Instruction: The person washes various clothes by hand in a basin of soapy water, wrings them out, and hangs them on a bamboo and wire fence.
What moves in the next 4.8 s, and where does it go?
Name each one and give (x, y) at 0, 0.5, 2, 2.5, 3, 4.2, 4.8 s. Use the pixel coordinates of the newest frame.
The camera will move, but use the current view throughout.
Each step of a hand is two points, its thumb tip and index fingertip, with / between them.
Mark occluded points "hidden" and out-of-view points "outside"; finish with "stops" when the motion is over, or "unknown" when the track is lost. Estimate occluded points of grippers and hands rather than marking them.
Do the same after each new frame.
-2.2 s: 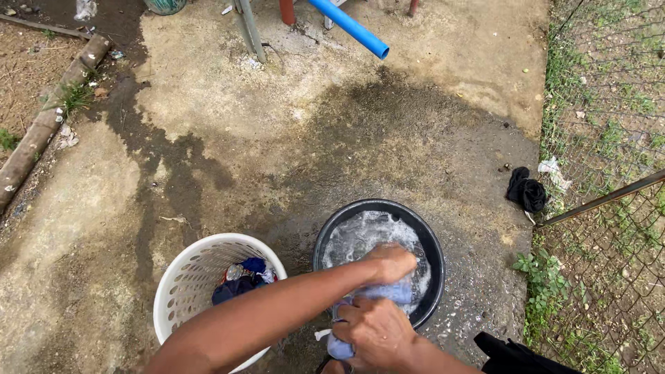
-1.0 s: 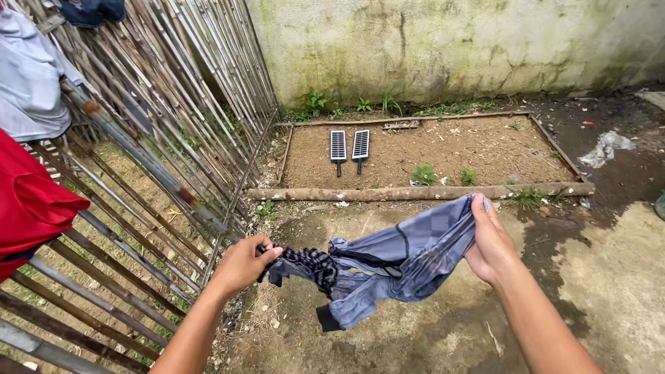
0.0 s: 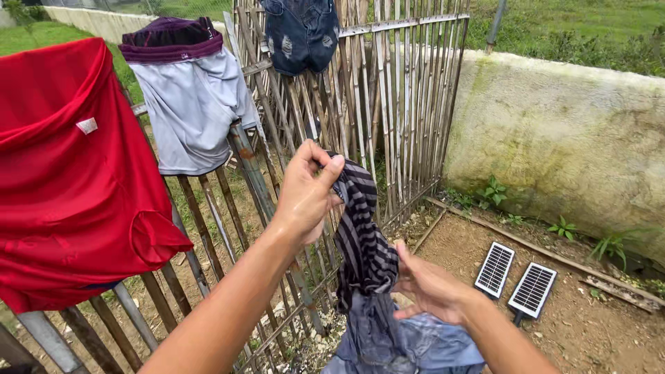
blue-grey striped shirt: (374, 306) (345, 151) (377, 63) (326, 35) (311, 40) hidden hidden
left hand: (341, 160)/(330, 167) (318, 43)/(307, 51) (316, 30)/(330, 19) outside outside outside unknown
right hand: (406, 249)/(387, 256) (371, 146)/(366, 154) (435, 20)/(420, 10) outside outside (142, 261)/(140, 266) unknown

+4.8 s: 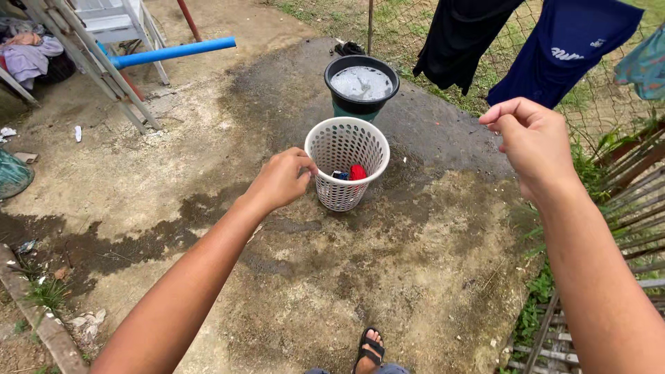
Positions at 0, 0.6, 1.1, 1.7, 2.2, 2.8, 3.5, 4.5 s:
royal blue shirt: hidden (326, 199) (326, 199) (326, 199) (326, 199) (326, 199) hidden (352, 172)
dark charcoal-navy garment: (340, 176) (340, 176) (339, 183) (342, 199) (342, 185) (348, 185) (349, 198) (338, 177)
red garment: (357, 172) (357, 172) (352, 173) (355, 180) (355, 180) (374, 171) (351, 170) (351, 170)
teal garment: hidden hidden (338, 162) (338, 162) (352, 164) (349, 161) (330, 182) (330, 182)
white and pink printed garment: hidden (343, 192) (343, 192) (343, 192) (357, 182) (333, 166) stops
left hand: (311, 172)/(316, 169) (317, 140)/(321, 139) (336, 184)/(334, 183) (356, 193)/(356, 197) (346, 183)/(344, 183) (355, 171)/(349, 175) (364, 181)/(358, 185) (349, 170)/(343, 174)
right hand: (501, 114)/(488, 117) (358, 93)/(356, 97) (350, 164)/(350, 169) (348, 190)/(336, 186) (366, 167)/(362, 169) (351, 166)/(353, 172) (363, 197)/(363, 197) (350, 149)/(351, 151)

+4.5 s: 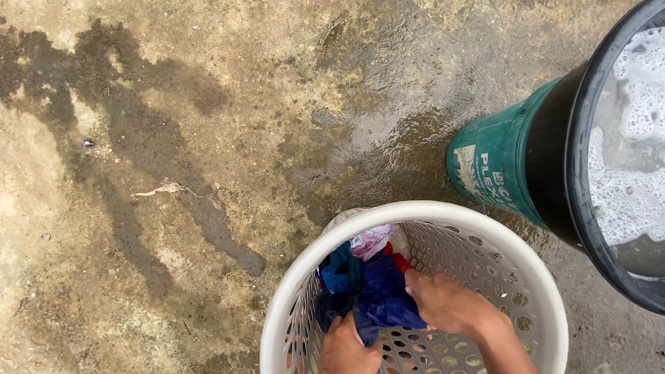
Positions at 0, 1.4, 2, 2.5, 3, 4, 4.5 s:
royal blue shirt: (387, 294) (569, 174) (538, 165) outside outside outside outside
dark charcoal-navy garment: (338, 310) outside outside outside outside hidden hidden
left hand: (369, 333)/(353, 313) (649, 189)/(610, 163) (559, 197)/(530, 174) outside unknown
right hand: (421, 296)/(419, 296) outside (636, 203)/(625, 183) outside outside unknown

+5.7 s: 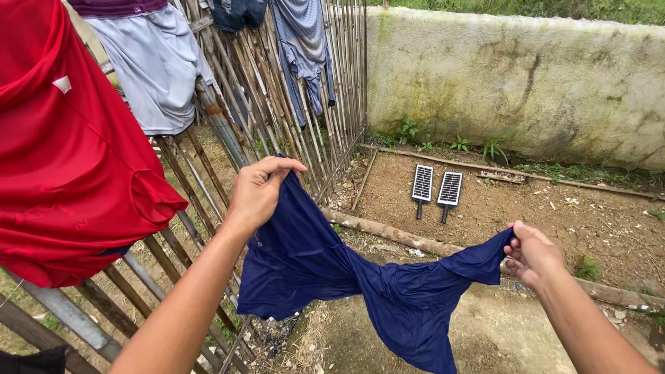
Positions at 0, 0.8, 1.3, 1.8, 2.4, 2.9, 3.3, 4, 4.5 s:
royal blue shirt: (364, 280) (394, 146) (394, 89) (392, 57) (377, 44) (368, 24) (361, 19) (353, 9) (351, 1)
left hand: (288, 165)/(299, 166) (391, 136)/(393, 112) (383, 62)/(385, 60) (387, 41)/(395, 18) (362, 22)/(360, 29) (334, 17)/(336, 21) outside outside outside
right hand: (518, 226)/(509, 230) (405, 70)/(404, 76) (429, 21)/(429, 25) outside/(413, 4) (390, 4)/(390, 9) outside outside outside outside

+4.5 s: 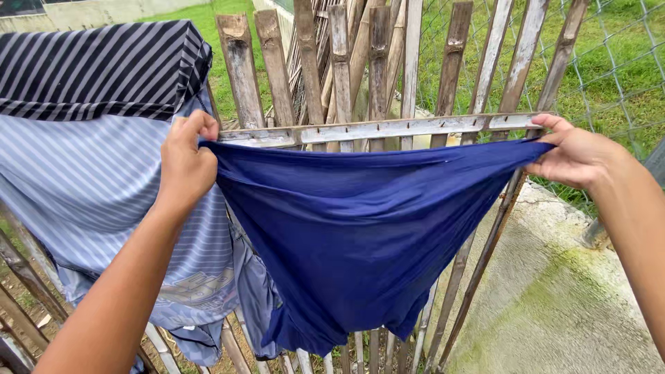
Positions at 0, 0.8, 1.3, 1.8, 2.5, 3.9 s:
royal blue shirt: (353, 234) (335, 205) (358, 204) (304, 345) hidden hidden
left hand: (198, 151)/(210, 134) (182, 93)/(192, 94) (194, 120)/(204, 90) outside/(129, 343) unknown
right hand: (537, 132)/(534, 122) (536, 104)/(495, 91) (515, 93)/(537, 83) (201, 275)/(195, 211) unknown

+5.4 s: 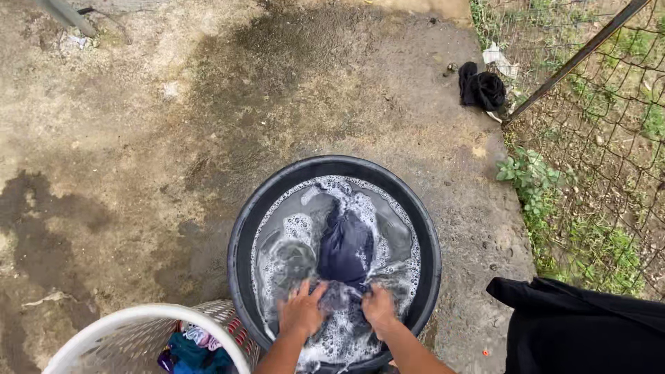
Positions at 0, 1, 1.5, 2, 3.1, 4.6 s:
dark charcoal-navy garment: (345, 249) (366, 342) (392, 292) (387, 298) outside outside
left hand: (323, 315)/(325, 286) (245, 300)/(289, 231) (315, 210)/(350, 212) (389, 260)/(370, 274) outside (636, 123)/(547, 53)
right hand: (364, 296)/(370, 283) (399, 277)/(355, 281) (416, 171)/(433, 216) (301, 362)/(328, 366) outside outside

